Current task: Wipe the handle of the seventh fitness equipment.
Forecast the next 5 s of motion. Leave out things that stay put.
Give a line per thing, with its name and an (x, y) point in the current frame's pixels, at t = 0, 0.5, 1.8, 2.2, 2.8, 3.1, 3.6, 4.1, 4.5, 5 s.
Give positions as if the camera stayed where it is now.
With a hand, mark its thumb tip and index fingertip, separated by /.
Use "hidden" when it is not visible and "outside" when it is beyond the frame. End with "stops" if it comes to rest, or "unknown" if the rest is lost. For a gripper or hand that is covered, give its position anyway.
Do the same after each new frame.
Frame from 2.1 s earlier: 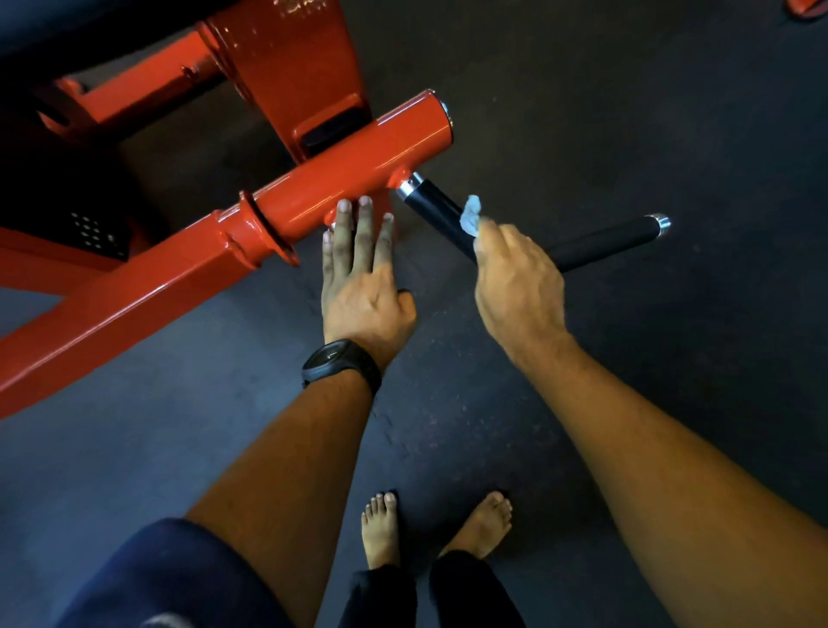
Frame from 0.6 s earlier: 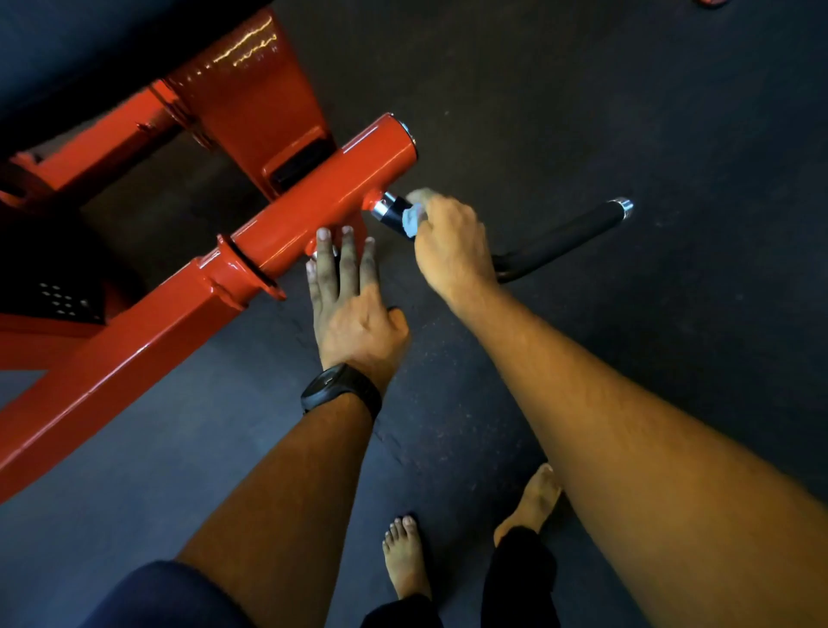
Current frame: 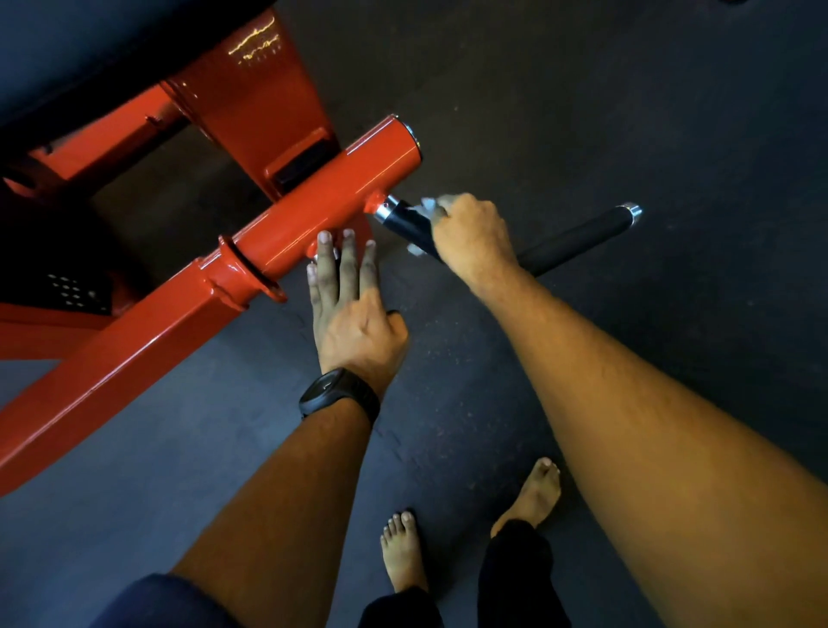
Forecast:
crumpled white wipe: (428, 211) (461, 253) (523, 240) (515, 259) (527, 260) (526, 263) (534, 248) (548, 254) (579, 244) (562, 254)
left hand: (382, 307)/(357, 237) (381, 308)/(356, 239) (401, 298)/(426, 211) (400, 300)/(436, 221) (403, 298)/(437, 220) (402, 299)/(436, 221) (405, 299)/(438, 220) (433, 301)/(489, 235) (427, 307)/(498, 234) (445, 312)/(510, 235)
right hand: (445, 207)/(444, 215) (484, 275)/(482, 249) (519, 264)/(511, 268) (497, 280)/(511, 252) (509, 260)/(501, 256) (511, 257)/(508, 272) (537, 257)/(536, 243) (549, 266)/(561, 234) (583, 250)/(595, 239) (571, 242)/(572, 237)

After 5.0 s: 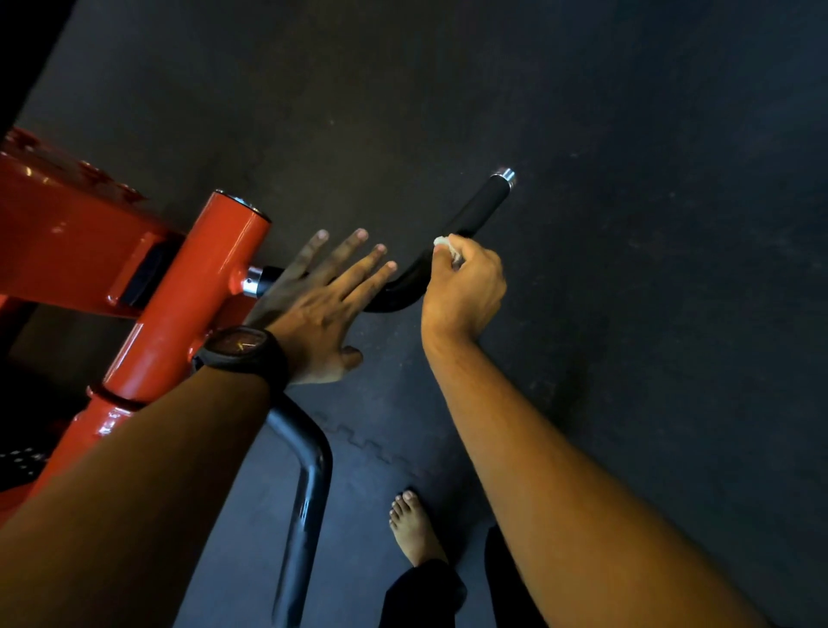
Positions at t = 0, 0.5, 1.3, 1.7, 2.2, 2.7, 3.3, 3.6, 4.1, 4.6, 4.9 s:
crumpled white wipe: (449, 249) (466, 203) (475, 195) (485, 226) (434, 290) (414, 249) (428, 247) (428, 236) (455, 200) (454, 198) (468, 194)
left hand: (362, 350)/(388, 253) (352, 353)/(384, 259) (346, 355)/(383, 263) (349, 351)/(384, 260) (353, 348)/(388, 257) stops
right hand: (451, 235)/(452, 228) (478, 217)/(465, 198) (480, 194)/(478, 177) (478, 242)/(469, 221) (436, 296)/(426, 273) (427, 265)/(417, 247) (443, 244)/(420, 241) (443, 250)/(423, 243) (479, 212)/(460, 195) (477, 219)/(464, 205) (482, 214)/(473, 181)

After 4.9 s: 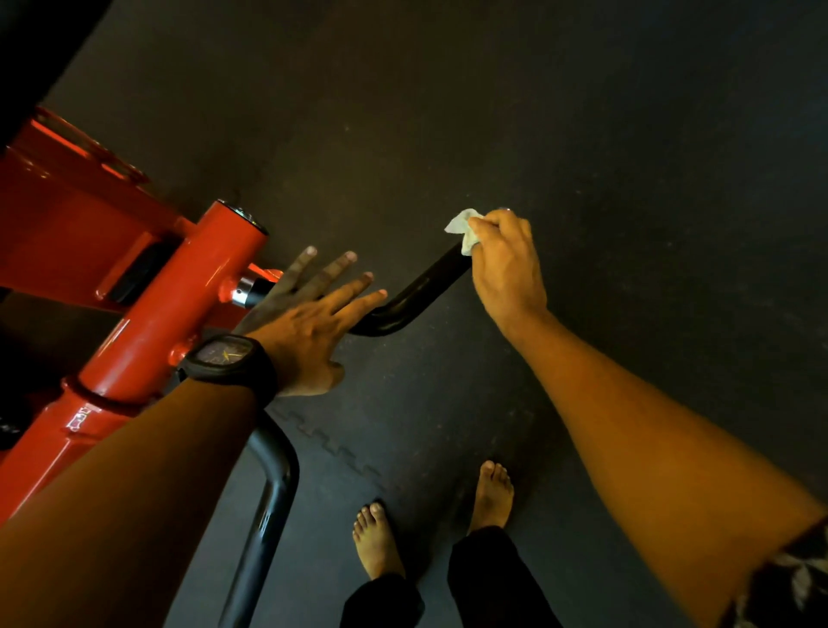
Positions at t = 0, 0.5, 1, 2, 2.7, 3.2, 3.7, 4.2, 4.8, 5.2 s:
crumpled white wipe: (466, 228) (499, 213) (485, 224) hidden (492, 222) (449, 284) (289, 289) hidden hidden hidden
left hand: (338, 367)/(381, 280) (341, 364)/(384, 278) (334, 371)/(374, 288) (342, 359)/(384, 277) (335, 364)/(381, 282) (351, 347)/(382, 275) (284, 269)/(301, 288) unknown
right hand: (477, 250)/(472, 216) (501, 226)/(505, 213) (493, 241)/(488, 227) (444, 265)/(424, 260) (491, 253)/(491, 216) (439, 299)/(436, 297) (291, 284)/(278, 296) unknown

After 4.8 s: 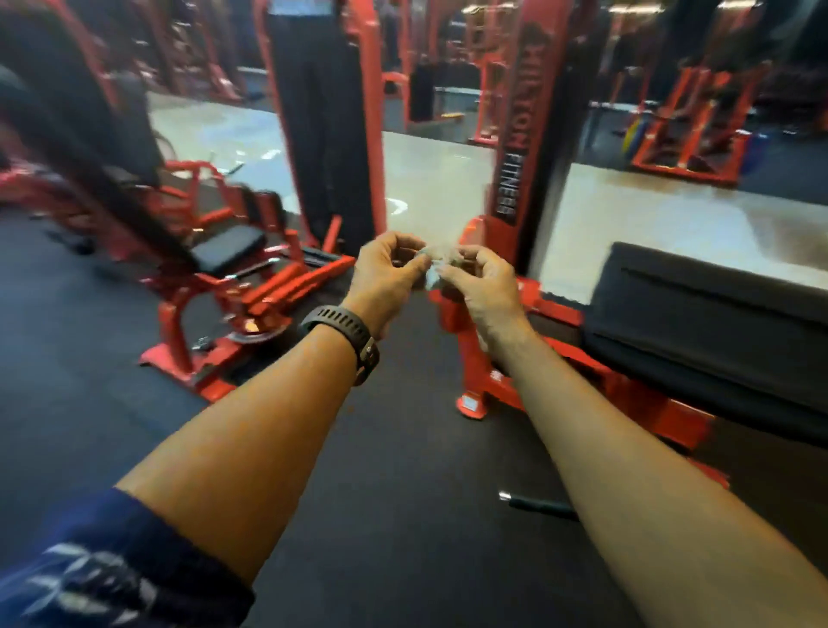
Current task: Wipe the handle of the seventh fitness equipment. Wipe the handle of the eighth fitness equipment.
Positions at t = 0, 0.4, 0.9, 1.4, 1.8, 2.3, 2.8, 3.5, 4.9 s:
crumpled white wipe: (437, 264) (7, 341) outside outside outside outside outside outside outside
left hand: (429, 262)/(424, 257) outside outside outside outside outside outside outside outside
right hand: (438, 271)/(444, 258) outside/(16, 332) outside outside outside outside outside outside outside

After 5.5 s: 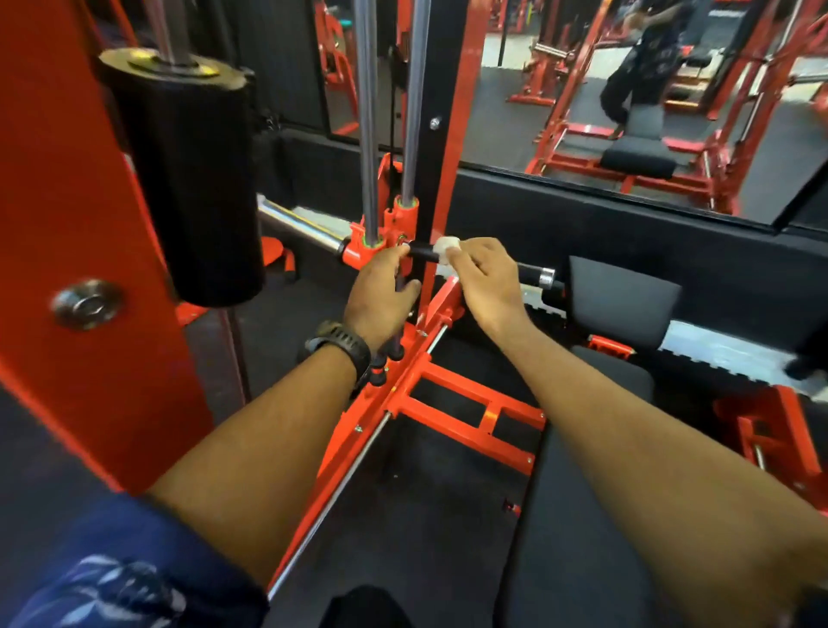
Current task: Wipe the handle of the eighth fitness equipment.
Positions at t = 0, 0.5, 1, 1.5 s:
crumpled white wipe: (446, 249) (441, 263) (427, 243) (419, 254)
left hand: (416, 283)/(407, 247) (383, 271)/(391, 218) (393, 276)/(401, 224) (390, 269)/(401, 227)
right hand: (450, 250)/(444, 266) (445, 245)/(447, 255) (433, 236)/(433, 243) (420, 254)/(422, 258)

